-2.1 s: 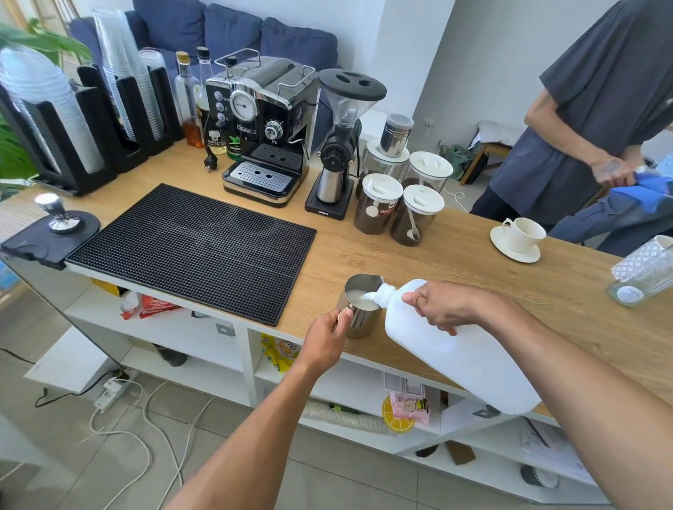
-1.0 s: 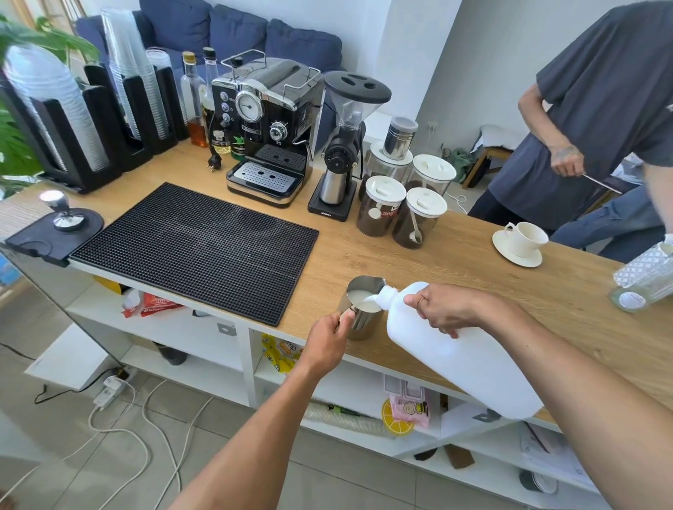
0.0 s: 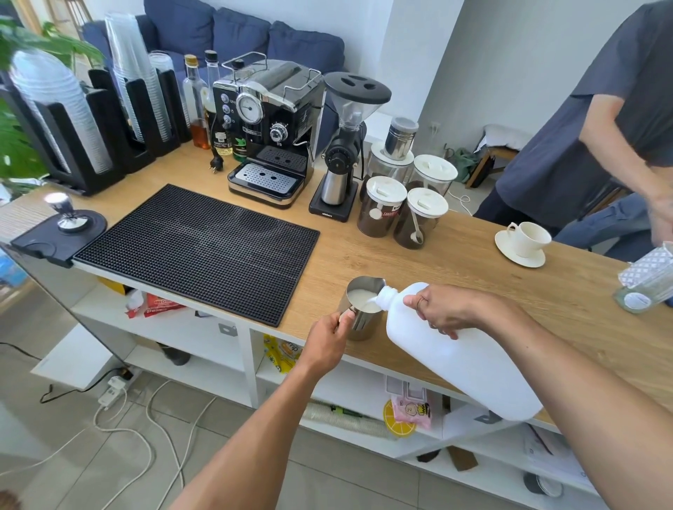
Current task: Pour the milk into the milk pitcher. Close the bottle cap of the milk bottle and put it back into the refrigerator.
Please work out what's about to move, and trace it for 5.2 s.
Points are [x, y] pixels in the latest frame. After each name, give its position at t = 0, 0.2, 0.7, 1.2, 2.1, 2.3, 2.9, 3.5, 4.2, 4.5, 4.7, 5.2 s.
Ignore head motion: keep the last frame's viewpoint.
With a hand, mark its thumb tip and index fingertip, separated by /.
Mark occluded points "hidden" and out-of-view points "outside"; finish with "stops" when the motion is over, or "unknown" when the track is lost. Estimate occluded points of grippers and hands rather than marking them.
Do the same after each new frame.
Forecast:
white plastic milk bottle: [461, 353] [460, 353] [460, 352] [460, 353] [459, 359] [457, 363] [457, 329] [445, 317] [442, 319] [443, 318] stops
left hand: [351, 310]/[340, 332] [352, 310]/[342, 333] [351, 310]/[340, 333] [352, 310]/[344, 334] [352, 310]/[340, 331] [352, 310]/[338, 332] [357, 306]/[349, 332] [358, 298]/[354, 326] [367, 293]/[350, 296] [418, 315]/[393, 286] [450, 323]/[414, 272] [451, 317]/[437, 283]
right hand: [405, 294]/[426, 320] [405, 295]/[425, 321] [404, 294]/[427, 317] [407, 292]/[420, 309] [411, 297]/[427, 322] [412, 294]/[430, 320] [455, 257]/[461, 292] [484, 278]/[467, 314] [489, 308]/[449, 336] [490, 317]/[460, 331] [507, 350]/[504, 344] [457, 373]/[477, 357]

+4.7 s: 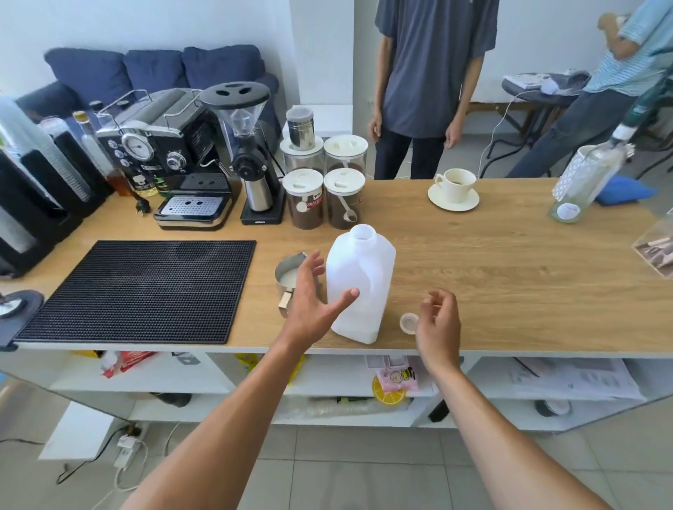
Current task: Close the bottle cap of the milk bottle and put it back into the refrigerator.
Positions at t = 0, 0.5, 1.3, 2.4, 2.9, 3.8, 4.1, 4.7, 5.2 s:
white bottle cap: [409, 323] [411, 323] [390, 236] [359, 232] stops
left hand: [357, 290]/[320, 253] [365, 283]/[347, 255] [366, 283]/[349, 260] [368, 283]/[351, 259] [366, 283]/[351, 257] [365, 285]/[350, 262] stops
right hand: [428, 297]/[428, 291] [402, 331]/[420, 311] [380, 250]/[385, 217] [364, 246]/[340, 221] [374, 245]/[337, 235] [360, 245]/[341, 221] [351, 244]/[353, 217] [343, 241]/[359, 223] [343, 240]/[356, 219]

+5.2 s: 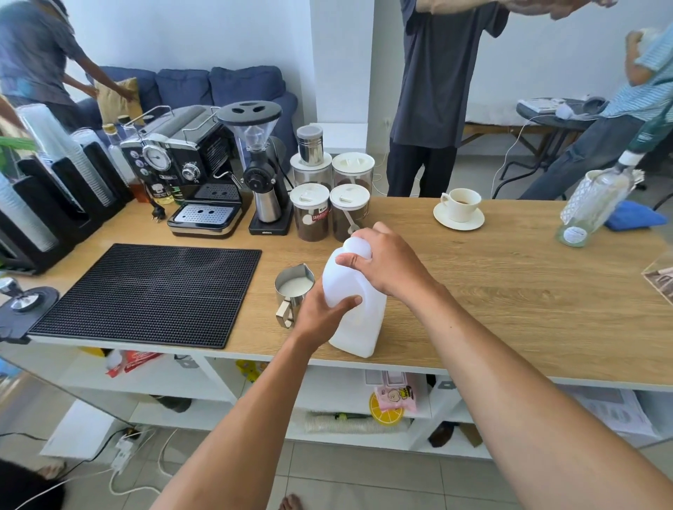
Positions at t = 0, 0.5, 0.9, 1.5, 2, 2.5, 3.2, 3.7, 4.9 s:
white plastic milk bottle: [355, 299] [354, 298] [349, 300] [398, 332] [528, 451] outside hidden hidden hidden
white bottle cap: [356, 246] [355, 247] [355, 250] [424, 262] [592, 378] outside hidden hidden hidden
left hand: [359, 296]/[347, 277] [356, 298]/[345, 279] [341, 294]/[336, 276] [399, 305]/[390, 312] [544, 419]/[527, 404] outside unknown
right hand: [337, 252]/[352, 233] [378, 306]/[376, 301] [361, 312]/[357, 311] [416, 331]/[414, 350] [561, 460]/[553, 483] outside unknown

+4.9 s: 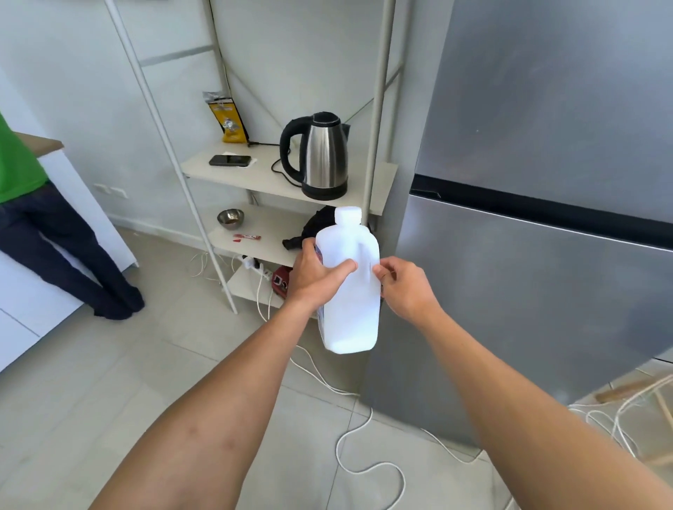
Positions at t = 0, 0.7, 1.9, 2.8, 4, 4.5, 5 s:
white plastic milk bottle: [348, 285] [375, 253] [378, 255] [370, 266] [444, 431] [562, 484] outside
white bottle cap: [348, 216] [381, 182] [381, 188] [380, 196] [484, 316] [627, 360] outside
gray lower refrigerator door: [505, 326] [505, 326] [525, 313] [525, 344] outside outside outside
left hand: [354, 262]/[328, 248] [384, 227]/[351, 219] [387, 232]/[353, 227] [383, 244]/[345, 234] [478, 398]/[409, 364] [615, 458]/[518, 392] outside/[600, 426]
right hand: [379, 264]/[374, 274] [416, 226]/[418, 214] [450, 227]/[440, 199] [456, 255]/[438, 218] outside outside outside

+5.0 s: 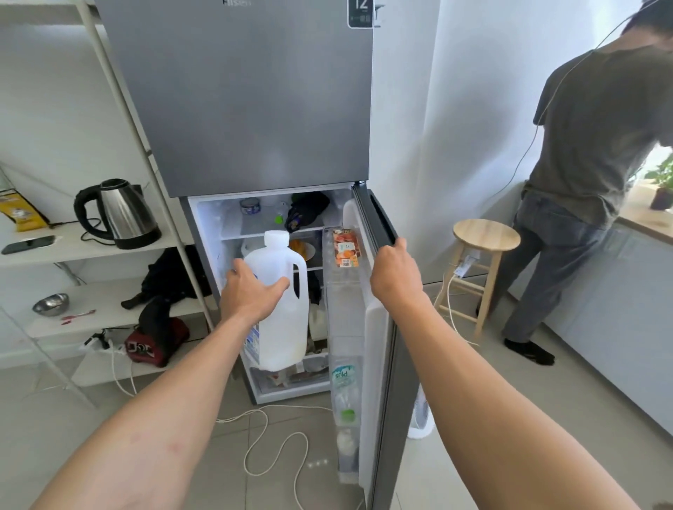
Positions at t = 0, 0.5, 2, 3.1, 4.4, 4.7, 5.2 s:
white plastic milk bottle: [277, 305] [314, 313] [303, 354] [338, 361] [359, 383] [356, 388] [356, 388]
white bottle cap: [277, 239] [314, 249] [293, 320] [339, 354] [366, 373] [362, 371] hidden
gray lower refrigerator door: [376, 347] [402, 348] [429, 358] stops
left hand: [284, 280]/[244, 266] [321, 289]/[282, 275] [303, 355]/[291, 338] [332, 375]/[332, 344] [348, 380]/[352, 369] [334, 376]/[335, 381] [300, 341]/[301, 351]
right hand: [387, 272]/[382, 268] [392, 285]/[430, 258] [315, 350]/[317, 350] [346, 382]/[351, 377] [352, 399]/[358, 402] [349, 403]/[352, 409] [316, 352]/[310, 361]

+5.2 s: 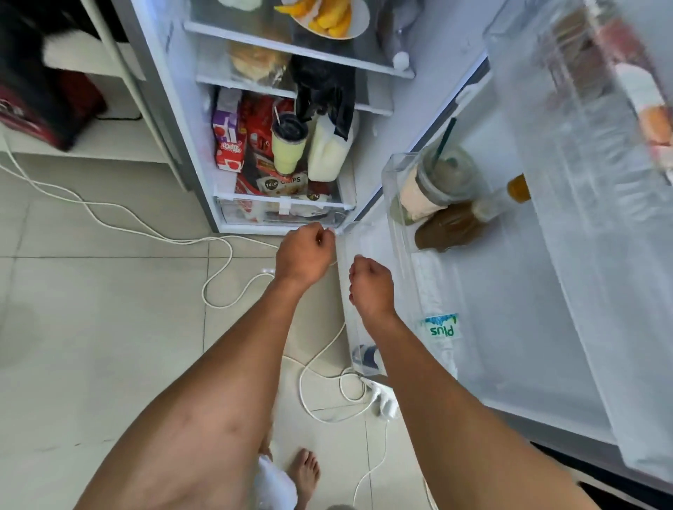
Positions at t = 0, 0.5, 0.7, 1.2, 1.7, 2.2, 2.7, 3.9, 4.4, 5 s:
gray lower refrigerator door: [515, 273] [515, 273] [515, 273] [515, 273] [486, 258] [456, 244] [386, 226] [337, 141] [338, 128] [345, 114]
left hand: [328, 228]/[325, 247] [384, 203]/[375, 224] [441, 176]/[425, 201] outside outside outside/[610, 369] [490, 349]/[464, 339] unknown
right hand: [356, 261]/[346, 279] [443, 222]/[425, 247] [534, 196]/[500, 193] unknown

